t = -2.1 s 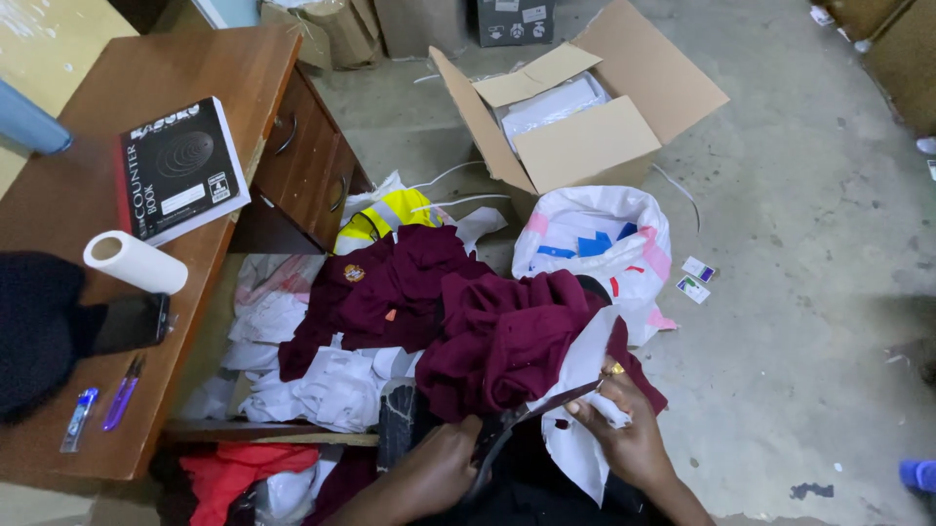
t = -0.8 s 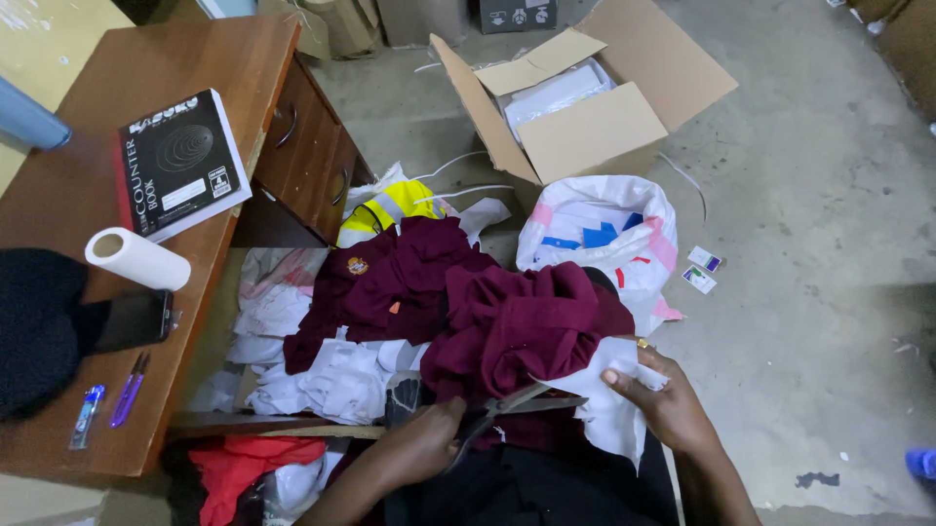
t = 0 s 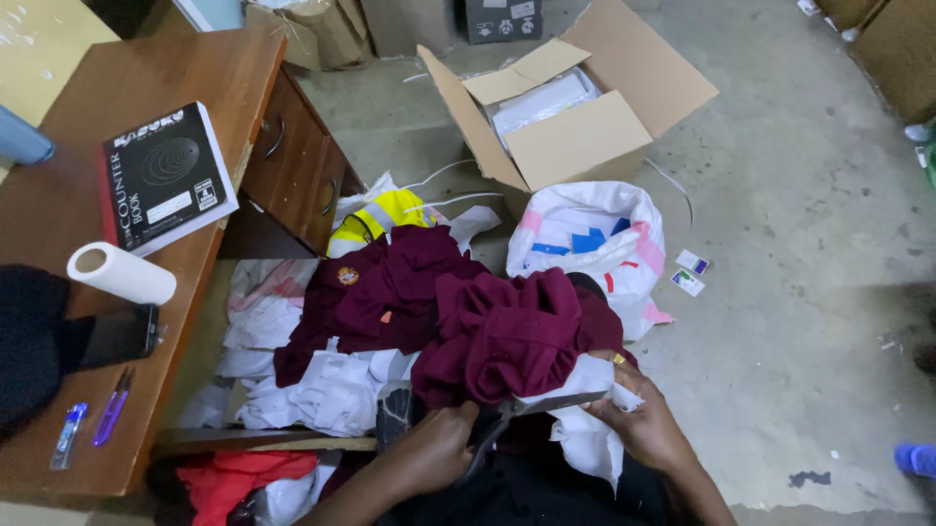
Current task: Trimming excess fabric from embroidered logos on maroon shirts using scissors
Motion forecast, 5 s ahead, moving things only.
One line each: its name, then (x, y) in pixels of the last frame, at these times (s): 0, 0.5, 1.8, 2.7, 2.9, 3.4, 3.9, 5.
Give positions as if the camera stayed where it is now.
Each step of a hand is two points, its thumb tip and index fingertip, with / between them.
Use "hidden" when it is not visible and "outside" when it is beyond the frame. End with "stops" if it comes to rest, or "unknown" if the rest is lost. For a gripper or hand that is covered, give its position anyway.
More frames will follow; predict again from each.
black-handled scissors: (510, 409) (498, 408) (536, 312) (153, 493) outside (417, 349) (303, 367) (303, 353)
maroon embroidered shirt: (500, 336) (493, 338) (496, 323) outside outside (313, 498) stops
maroon embroidered shirt: (600, 329) (600, 329) (600, 329) (600, 329) (600, 329) (600, 329) (600, 329) (495, 349)
white backing fabric piece: (588, 413) (555, 417) (572, 424) (541, 409) (532, 414) (481, 421) (353, 381) (353, 381)
left hand: (464, 446)/(473, 432) (460, 451)/(459, 443) (516, 335)/(506, 323) outside outside (458, 392)/(456, 376) (325, 379)/(318, 386) (317, 379)/(293, 385)
right hand: (583, 403)/(574, 381) (543, 409)/(545, 397) (564, 409)/(563, 402) (506, 356)/(506, 381) (494, 365)/(493, 387) (459, 376)/(448, 367) (504, 359)/(496, 346) (606, 353)/(614, 341)

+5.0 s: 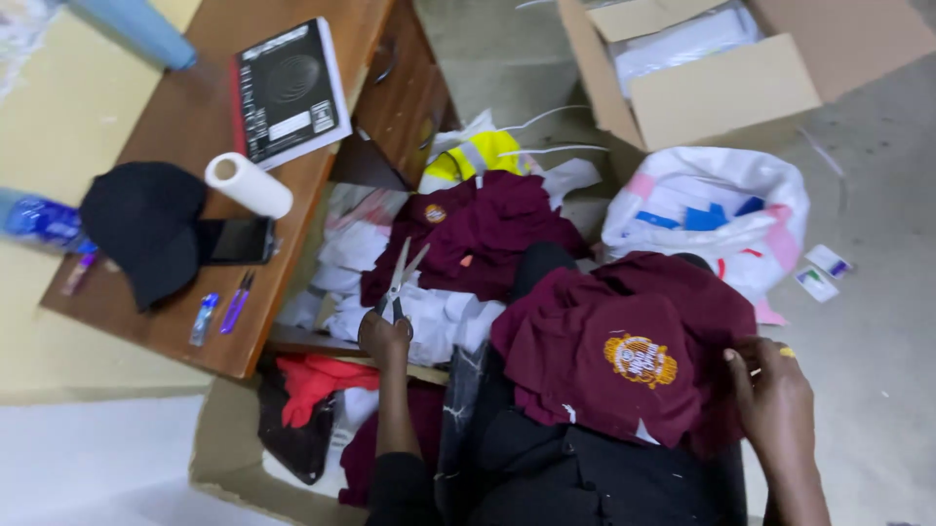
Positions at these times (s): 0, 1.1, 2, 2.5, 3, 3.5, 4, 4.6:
black-handled scissors: (393, 292) (523, 298) (541, 306) (590, 320) (575, 311) (584, 311) (539, 283) (575, 290)
maroon embroidered shirt: (629, 348) (656, 355) (657, 362) (679, 354) (690, 359) (704, 338) (723, 334) (770, 381)
white backing fabric piece: hidden hidden hidden (648, 400) (646, 447) (663, 358) (661, 357) (652, 324)
left hand: (403, 318)/(381, 320) (550, 351)/(544, 343) (561, 347)/(554, 341) (621, 373)/(615, 362) (622, 366)/(619, 349) (591, 344)/(597, 328) (586, 346)/(584, 326) (613, 348)/(603, 353)
right hand: (727, 360)/(739, 348) (572, 406)/(595, 379) (584, 374)/(591, 365) (730, 338)/(652, 334) (681, 448)/(666, 439) (719, 346)/(654, 366) (736, 324)/(716, 310) (604, 390)/(638, 351)

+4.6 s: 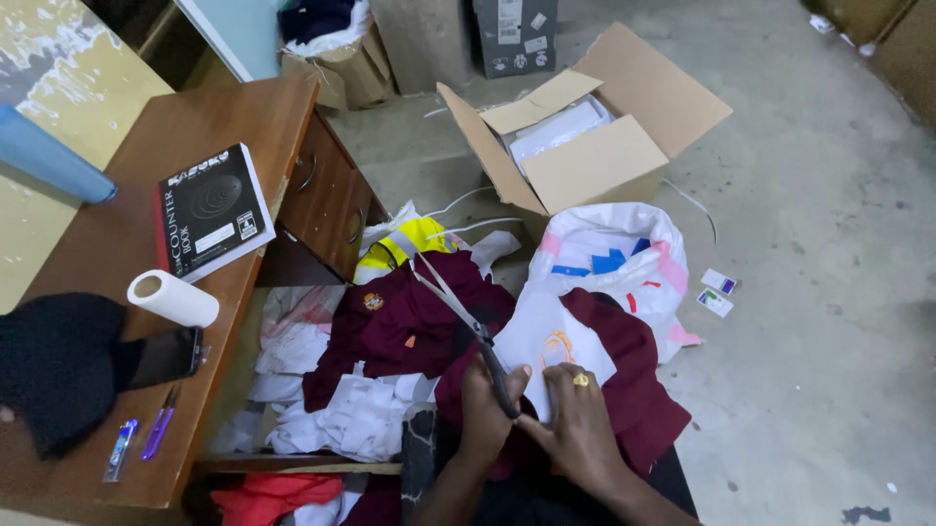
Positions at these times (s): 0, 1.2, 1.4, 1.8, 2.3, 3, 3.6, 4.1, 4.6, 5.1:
black-handled scissors: (478, 332) (520, 367) (583, 449) (573, 443) (571, 416) (563, 392) (559, 393) (560, 384) (555, 382) (549, 379)
maroon embroidered shirt: (607, 358) (550, 358) (590, 321) (575, 322) (561, 323) (554, 316) (552, 321) (551, 319) (540, 321) (534, 327)
white backing fabric piece: (550, 348) (598, 316) (656, 306) (624, 303) (606, 315) (599, 314) (597, 324) (590, 331) (583, 341) (571, 344)
left hand: (521, 376)/(514, 383) (533, 420)/(525, 418) (572, 496)/(560, 489) (546, 504)/(546, 510) (576, 464)/(566, 471) (560, 439)/(549, 435) (556, 443)/(547, 436) (560, 432)/(551, 428) (559, 422)/(549, 413) (554, 426)/(540, 422)
right hand: (527, 419)/(545, 375) (651, 342)/(625, 329) (688, 337)/(662, 320) (661, 329)/(636, 316) (632, 354)/(606, 343) (612, 350)/(587, 351) (600, 351)/(590, 344) (591, 362)/(581, 356) (583, 373)/(573, 352) (575, 377)/(569, 357)

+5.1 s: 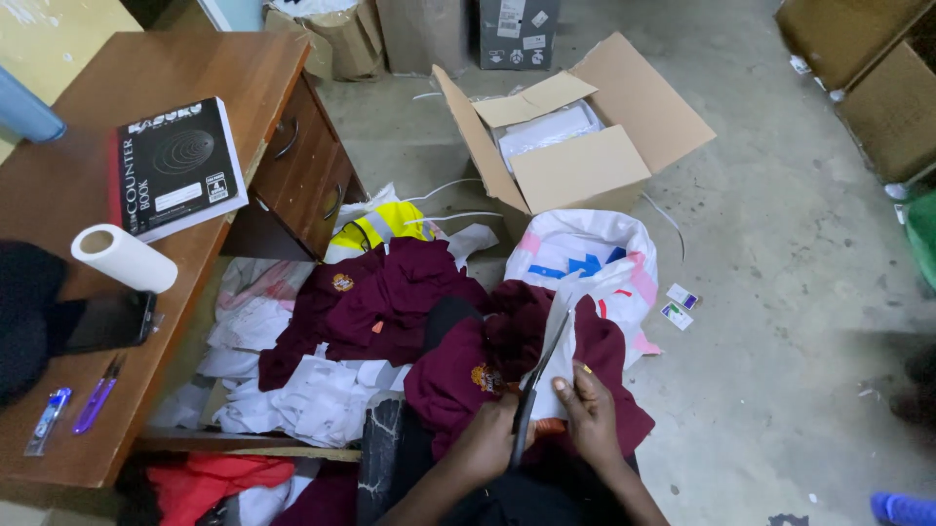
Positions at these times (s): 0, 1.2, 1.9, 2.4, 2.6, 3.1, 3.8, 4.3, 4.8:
black-handled scissors: (532, 383) (522, 410) (523, 414) (517, 409) (516, 426) (506, 430) (502, 430) (500, 428) (487, 438)
maroon embroidered shirt: (524, 329) (540, 335) (536, 343) (535, 344) (539, 348) (538, 341) (524, 353) (529, 355) (524, 360)
white backing fabric piece: (559, 351) (602, 364) (576, 388) (588, 383) (595, 391) (591, 385) (561, 403) (561, 413) (575, 413)
left hand: (532, 431)/(518, 425) (490, 451)/(485, 445) (502, 466)/(492, 464) (475, 437)/(481, 428) (475, 457)/(476, 439) (470, 481)/(467, 466) (469, 479)/(466, 478) (460, 476)/(458, 465) (442, 465)/(446, 452)
right hand: (560, 384)/(555, 363) (601, 381)/(595, 366) (569, 411)/(565, 396) (620, 383)/(602, 373) (595, 384)/(587, 378) (591, 383)/(583, 389) (559, 408)/(565, 376) (566, 410)/(556, 403) (575, 400)/(578, 383)

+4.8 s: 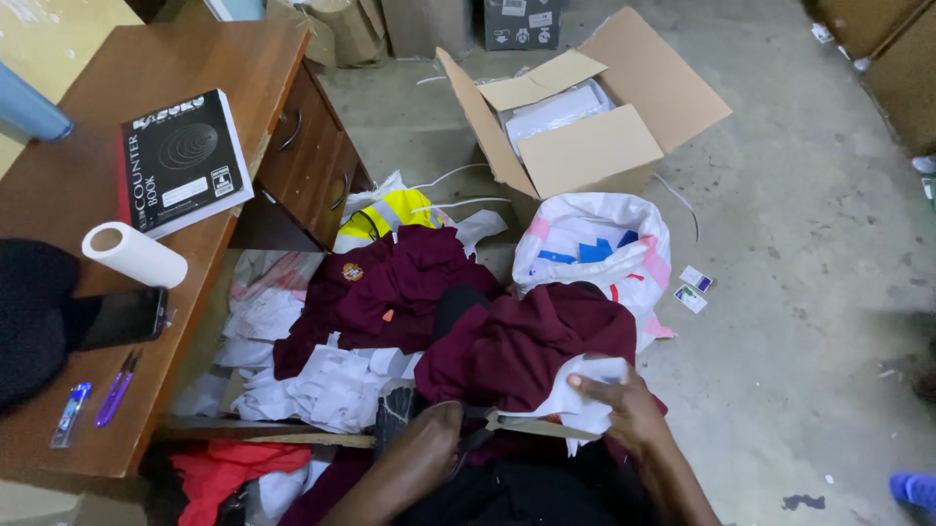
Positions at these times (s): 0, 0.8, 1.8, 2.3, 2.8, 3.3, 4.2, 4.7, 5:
black-handled scissors: (494, 421) (502, 424) (496, 419) (496, 432) (493, 434) (488, 429) (485, 416) (466, 435) (456, 440)
white backing fabric piece: (582, 394) (578, 394) (565, 407) (587, 403) (554, 422) (539, 421) (537, 432) (531, 445) (536, 448)
left hand: (450, 448)/(455, 436) (454, 474)/(454, 459) (449, 448)/(450, 438) (451, 479)/(454, 467) (456, 488)/(453, 480) (457, 479)/(453, 476) (444, 445)/(447, 426) (414, 466)/(419, 453) (409, 479)/(409, 473)
right hand: (581, 381)/(585, 364) (576, 392)/(568, 383) (608, 371)/(565, 390) (591, 394)/(590, 387) (564, 416)/(563, 407) (533, 433)/(536, 418) (564, 435)/(559, 411) (538, 411)/(535, 409) (531, 423)/(538, 403)

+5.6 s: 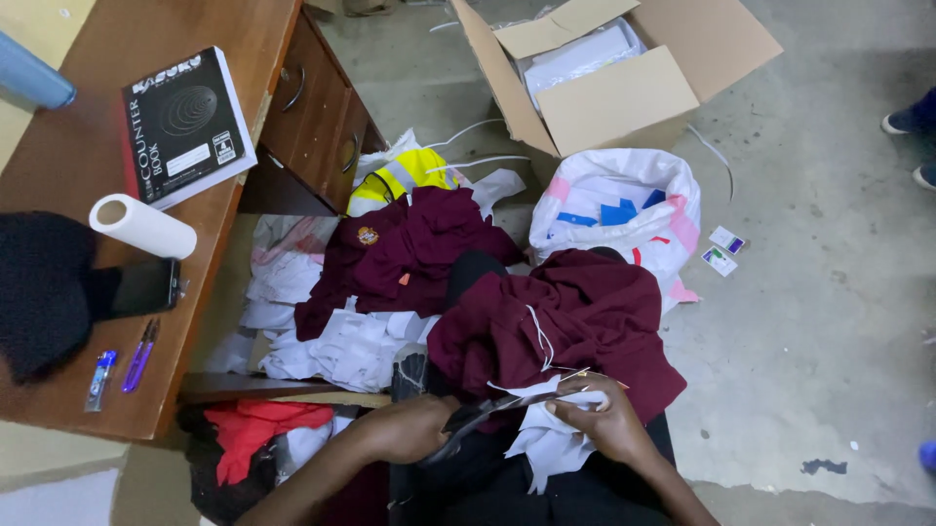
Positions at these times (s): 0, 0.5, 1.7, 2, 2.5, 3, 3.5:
black-handled scissors: (491, 406) (497, 405) outside (93, 508) (471, 328) (317, 327) (353, 304)
maroon embroidered shirt: (544, 321) (545, 321) (336, 409) (306, 461) (335, 461) stops
maroon embroidered shirt: (651, 383) (651, 383) (651, 383) (651, 383) (651, 383) (520, 344) (541, 349)
white backing fabric piece: (553, 431) (559, 432) (603, 380) (559, 374) (492, 392) (372, 342) (372, 342)
left hand: (447, 434)/(443, 439) (451, 435)/(452, 431) (210, 525)/(204, 493) (172, 520)/(183, 511) (482, 377)/(484, 357) (331, 347)/(321, 350) (368, 334)/(370, 338)
right hand: (551, 410)/(552, 400) (554, 413)/(555, 414) (606, 347)/(599, 336) (560, 342)/(555, 330) (488, 357)/(493, 341) (537, 335)/(542, 315) (576, 336)/(577, 336)

